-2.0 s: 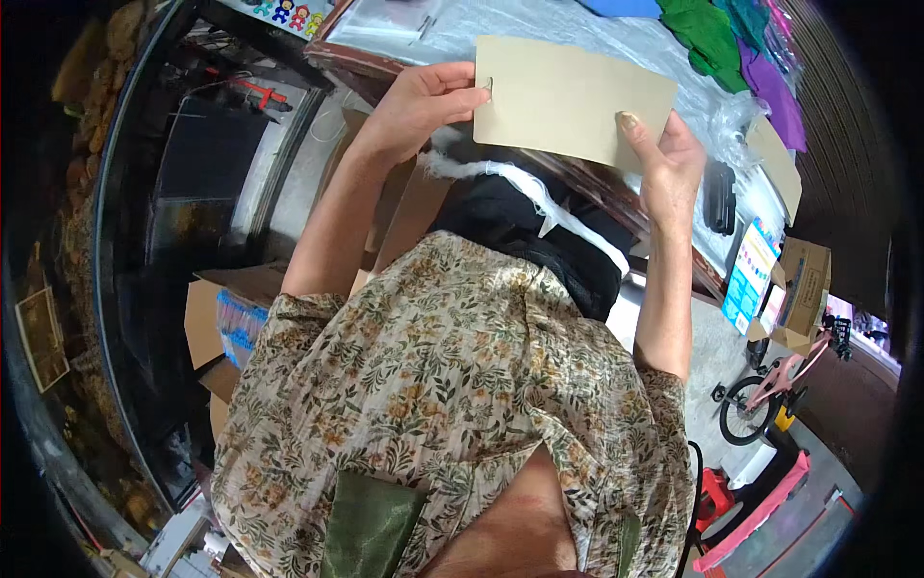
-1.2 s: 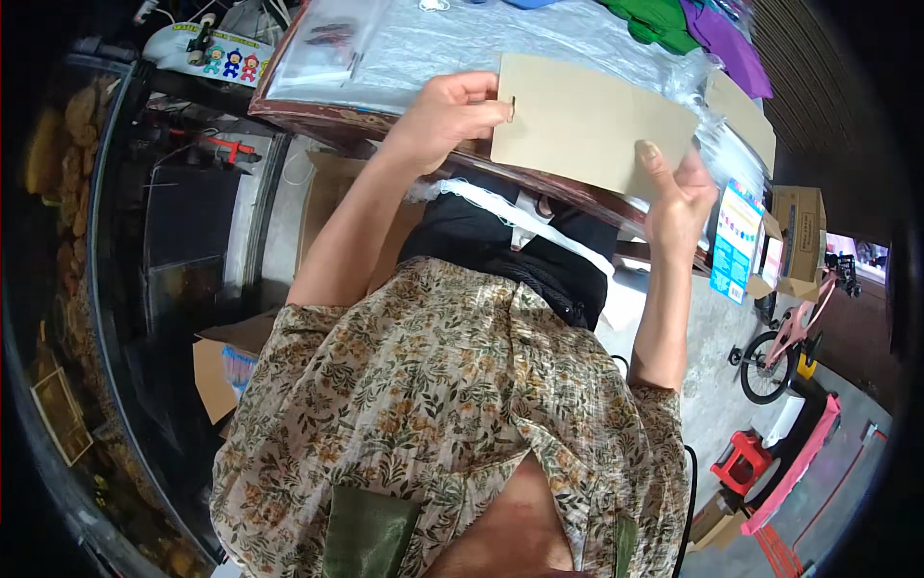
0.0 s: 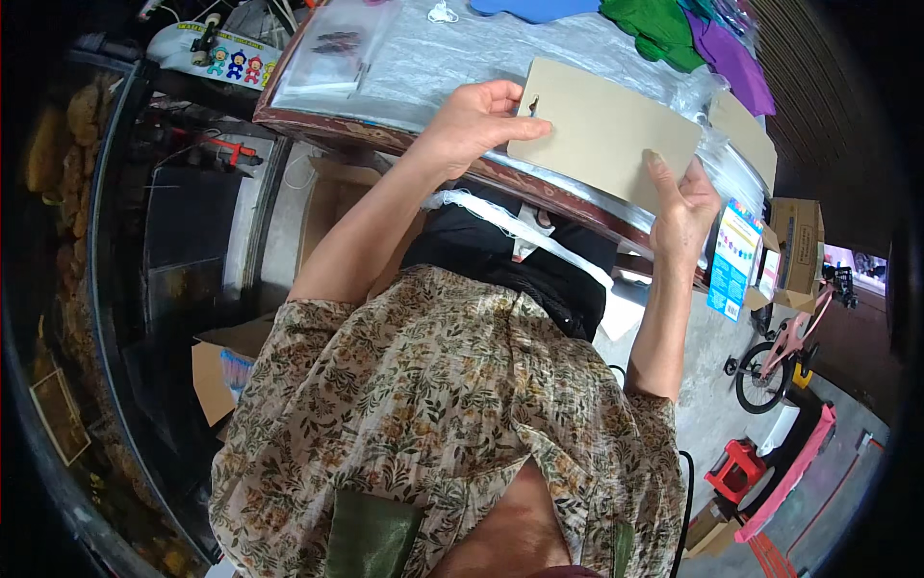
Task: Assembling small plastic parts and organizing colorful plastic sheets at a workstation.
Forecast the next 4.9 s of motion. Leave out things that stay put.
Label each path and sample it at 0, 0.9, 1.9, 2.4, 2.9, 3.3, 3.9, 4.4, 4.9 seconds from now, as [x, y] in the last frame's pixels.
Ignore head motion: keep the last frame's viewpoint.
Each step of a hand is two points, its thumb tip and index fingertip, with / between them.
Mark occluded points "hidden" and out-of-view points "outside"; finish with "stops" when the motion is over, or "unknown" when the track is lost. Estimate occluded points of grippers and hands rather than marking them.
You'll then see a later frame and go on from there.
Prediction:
tan cardboard backing card: [603, 133] [601, 129] [586, 93] [587, 113] [583, 112] [577, 89] [583, 106] [566, 124] [566, 130]
left hand: [541, 121]/[541, 115] [512, 95]/[537, 94] [377, 275]/[378, 277] [399, 191]/[385, 206] [517, 106]/[512, 77] [522, 103]/[525, 94] [531, 84]/[503, 81] [547, 65]/[556, 55] [543, 76]/[552, 63]
right hand: [650, 157]/[657, 140] [649, 159]/[648, 142] [644, 131]/[643, 114] [629, 142]/[631, 122] [628, 132]/[627, 117] [628, 77]/[623, 69] [602, 71]/[594, 59] [596, 84]/[595, 78] [598, 90]/[596, 80]

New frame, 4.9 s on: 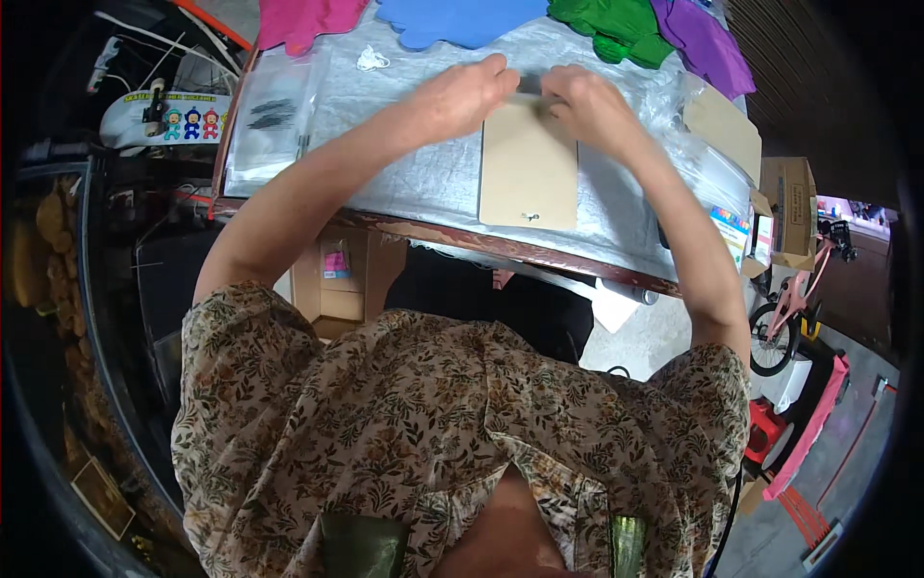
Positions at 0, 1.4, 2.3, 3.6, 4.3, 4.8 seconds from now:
tan cardboard backing card: [530, 159] [531, 154] [529, 154] [543, 158] [734, 125] [740, 213]
left hand: [497, 105]/[504, 89] [473, 123]/[476, 78] [492, 99]/[501, 80] [441, 135]/[453, 118] [441, 308]/[442, 294] [446, 256]/[449, 249]
right hand: [559, 109]/[556, 98] [595, 153]/[595, 132] [571, 110]/[563, 90] [580, 125]/[577, 103] [756, 143]/[755, 142] [624, 334]/[620, 319]

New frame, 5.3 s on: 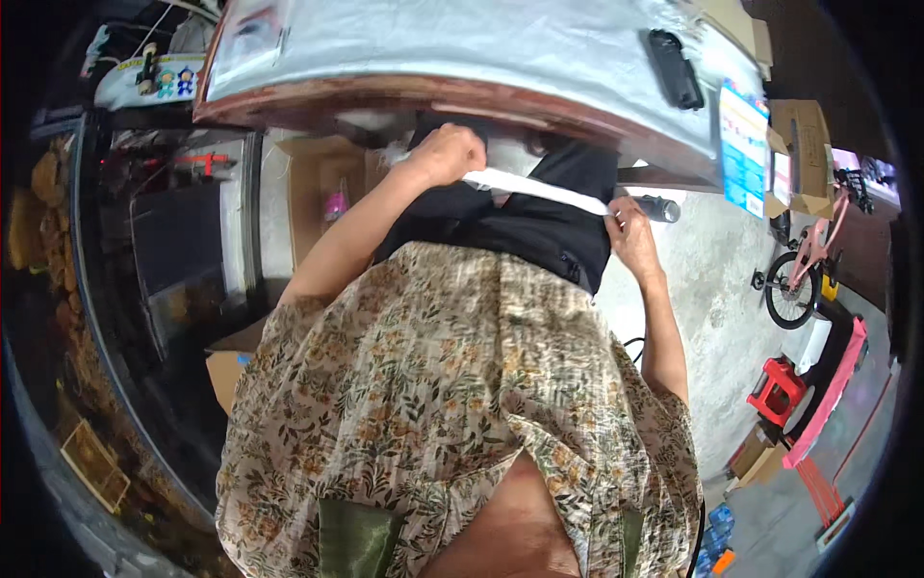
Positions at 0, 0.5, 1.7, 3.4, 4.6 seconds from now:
thin white string: hidden [529, 161] [744, 96] hidden outside
left hand: [479, 167]/[478, 163] [479, 137]/[478, 136] [791, 162]/[759, 162] [566, 66]/[569, 94] outside
right hand: [608, 221]/[610, 214] [595, 185]/[591, 163] [790, 26]/[755, 8] unknown

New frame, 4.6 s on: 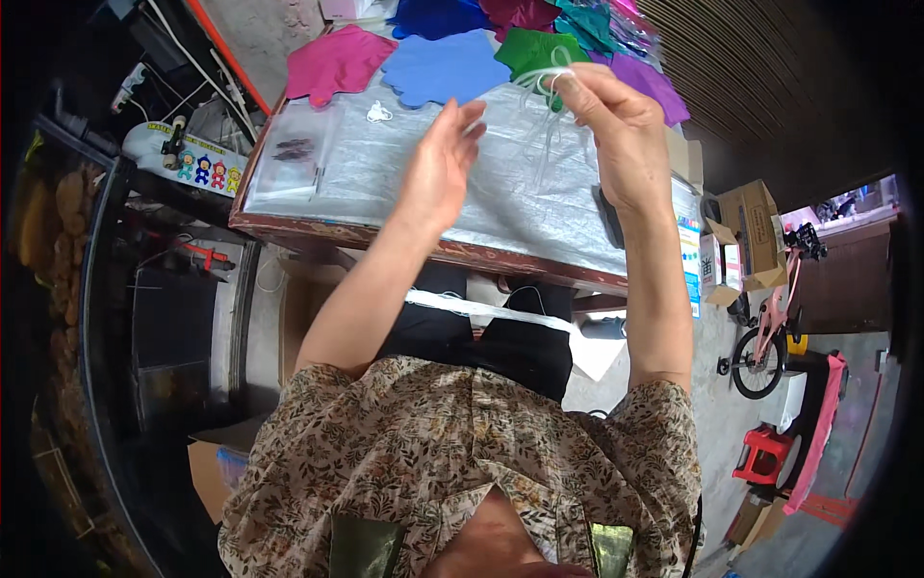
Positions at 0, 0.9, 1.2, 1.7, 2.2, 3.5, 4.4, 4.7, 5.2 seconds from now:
thin white string: [552, 87] [530, 171] [518, 166] [511, 196] hidden [387, 119] stops
left hand: [455, 107]/[486, 113] [496, 120]/[558, 132] [503, 123]/[544, 130] [463, 118]/[532, 101] [473, 127]/[528, 112] [386, 120]/[395, 121] [395, 134]/[400, 111] [415, 162]/[423, 140] [479, 181]/[491, 171]
right hand: [561, 86]/[549, 79] [545, 179]/[545, 163] [537, 212]/[520, 192] [516, 151]/[521, 103] [488, 164]/[490, 100] [562, 195]/[552, 182] [616, 146]/[622, 139] [610, 154]/[614, 156] [617, 157]/[616, 158]

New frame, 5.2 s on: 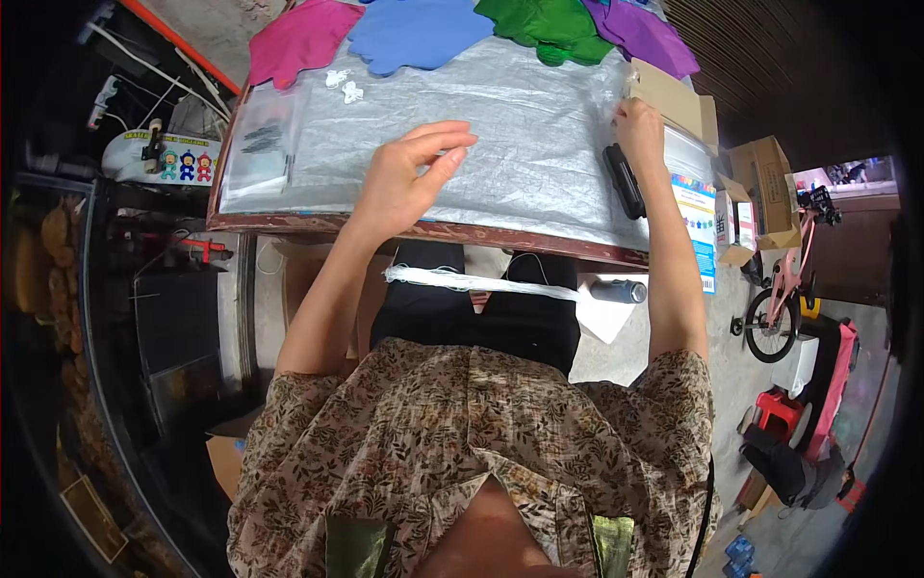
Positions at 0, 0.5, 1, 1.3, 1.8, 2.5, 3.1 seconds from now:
thin white string: hidden hidden hidden hidden hidden [584, 282] [582, 304]
left hand: [457, 154]/[471, 141] [452, 74]/[522, 63] [454, 152]/[509, 88] [489, 230]/[522, 210] [492, 264]/[477, 260] [518, 268]/[523, 269] [449, 281]/[450, 268]
right hand: [619, 112]/[618, 112] [483, 199]/[507, 124] [492, 181]/[506, 99] [584, 172]/[558, 163] [580, 310]/[580, 297] [596, 303]/[597, 293] [579, 305]/[579, 308]

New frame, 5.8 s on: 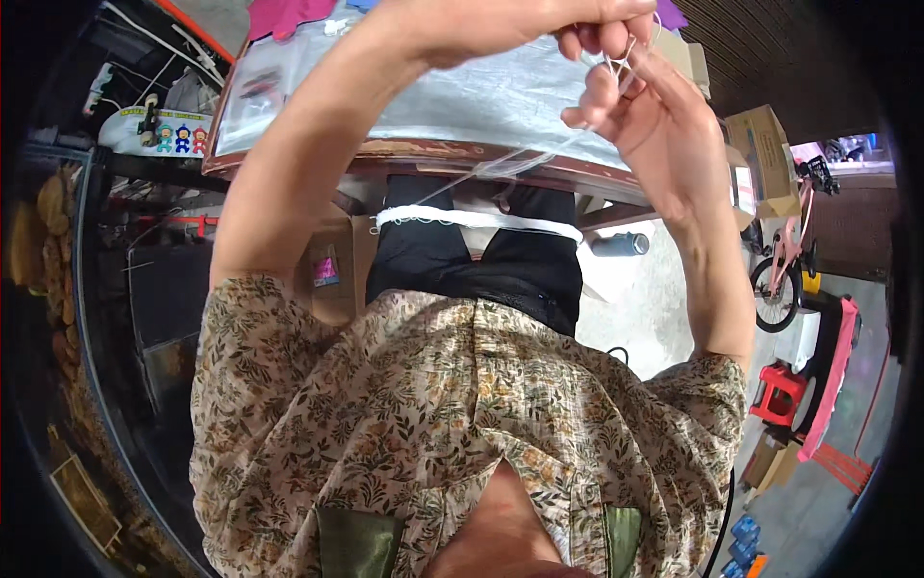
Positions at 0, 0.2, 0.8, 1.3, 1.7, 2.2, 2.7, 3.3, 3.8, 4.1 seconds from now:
thin white string: [614, 75] [593, 49] [745, 99] outside [345, 108] [416, 59] [518, 9] outside [486, 75] [476, 79]
left hand: [651, 5]/[640, 47] outside/[590, 25] [386, 194]/[386, 211] [333, 83]/[333, 113] [281, 35]/[302, 56] [373, 196]/[383, 210] [276, 53]/[305, 78] outside [378, 109]/[382, 108] [385, 100]/[389, 97]
right hand: [651, 51]/[610, 50] [631, 68]/[582, 71] unknown

